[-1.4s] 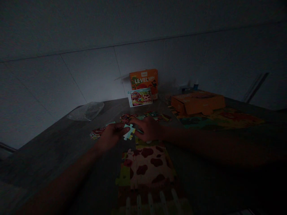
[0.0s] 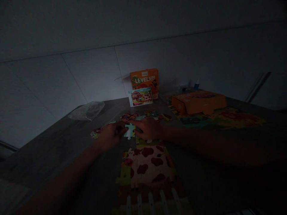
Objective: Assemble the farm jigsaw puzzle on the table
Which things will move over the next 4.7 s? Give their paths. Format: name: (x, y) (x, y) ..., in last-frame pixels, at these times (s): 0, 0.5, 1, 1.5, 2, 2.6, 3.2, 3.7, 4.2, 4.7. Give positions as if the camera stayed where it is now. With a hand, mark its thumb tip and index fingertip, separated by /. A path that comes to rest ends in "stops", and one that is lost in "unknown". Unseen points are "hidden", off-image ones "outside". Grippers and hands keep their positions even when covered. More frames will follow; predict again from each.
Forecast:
left hand: (127, 129)/(126, 129) (126, 129)/(129, 130) (125, 133)/(127, 130) (128, 139)/(129, 133) stops
right hand: (135, 131)/(127, 119) (130, 132)/(137, 131) (132, 131)/(133, 130) (137, 123)/(138, 125) (136, 126)/(138, 128) (136, 126)/(136, 129) (138, 131)/(134, 130) stops

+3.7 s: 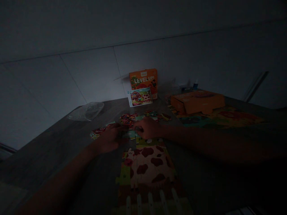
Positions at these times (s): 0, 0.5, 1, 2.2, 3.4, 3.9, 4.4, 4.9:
left hand: (127, 138)/(129, 132) (128, 138)/(129, 133) (127, 138)/(128, 133) (128, 138)/(127, 134) (128, 138)/(131, 133) (128, 138)/(132, 136) (127, 138)/(129, 142) (127, 137)/(131, 138)
right hand: (138, 131)/(133, 130) (137, 131)/(133, 129) (137, 132)/(133, 130) (139, 125)/(136, 126) (137, 131)/(133, 130) (139, 132)/(136, 134) (141, 132)/(140, 135) (144, 135)/(143, 137)

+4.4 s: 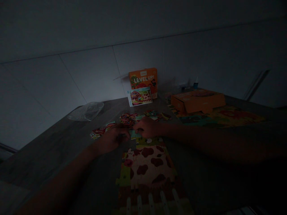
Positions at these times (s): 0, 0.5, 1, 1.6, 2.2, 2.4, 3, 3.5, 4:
left hand: (127, 137)/(129, 142) (127, 137)/(131, 138) (127, 137)/(130, 140) (130, 143)/(138, 140) (130, 143)/(138, 140) (130, 143)/(138, 140) (129, 143)/(134, 144) (126, 138)/(129, 138) (127, 138)/(131, 135)
right hand: (141, 132)/(140, 135) (144, 134)/(143, 137) (148, 132)/(149, 135) (149, 132)/(151, 134) (152, 132)/(154, 135) (154, 133)/(156, 134) (153, 135)/(156, 135) (155, 134)/(157, 135) (155, 133)/(158, 133)

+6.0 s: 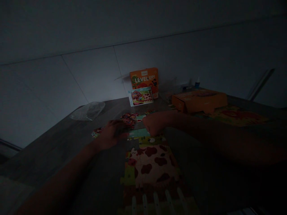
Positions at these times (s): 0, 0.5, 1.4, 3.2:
left hand: (128, 133)/(128, 126) (127, 135)/(126, 127) (127, 135)/(126, 126) (104, 132)/(100, 132)
right hand: (155, 133)/(156, 135) (161, 117)/(162, 118) (155, 126)/(155, 117) unknown

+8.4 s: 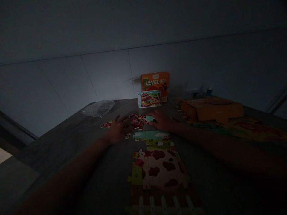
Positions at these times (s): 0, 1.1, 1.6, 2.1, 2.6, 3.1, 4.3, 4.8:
green grass puzzle piece: hidden hidden hidden hidden (148, 124) (123, 124) (141, 143) (142, 143)
left hand: (130, 128)/(134, 122) (139, 138)/(143, 130) (140, 143)/(144, 134) (141, 143)/(145, 131) (138, 136)/(144, 126) (130, 123)/(129, 123) (137, 140)/(139, 139) (139, 143)/(138, 138)
right hand: (150, 123)/(148, 116) (154, 117)/(149, 110) (159, 120)/(155, 115) (151, 126)/(147, 122) (152, 128)/(147, 118) (153, 124)/(148, 116) (142, 139)/(141, 139) (142, 138)/(141, 137)

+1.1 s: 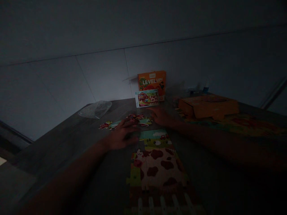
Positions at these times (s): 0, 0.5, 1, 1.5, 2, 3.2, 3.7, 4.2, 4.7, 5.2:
green grass puzzle piece: hidden hidden hidden (146, 124) (120, 124) (139, 143) (139, 143) (140, 145) stops
left hand: (136, 139)/(141, 130) (138, 143)/(142, 134) (139, 143)/(142, 131) (136, 137)/(142, 126) (128, 124)/(127, 124) (135, 140)/(137, 140) (137, 144)/(136, 138) (137, 145)/(137, 141) (137, 150)/(137, 142) (136, 154)/(136, 145)
right hand: (152, 116)/(146, 110) (157, 119)/(153, 114) (149, 126)/(145, 122) (150, 128)/(144, 118) (151, 124)/(146, 115) (140, 139)/(139, 139) (140, 138)/(139, 138) (139, 141)/(138, 141) (140, 142)/(139, 141) (141, 143)/(145, 141)

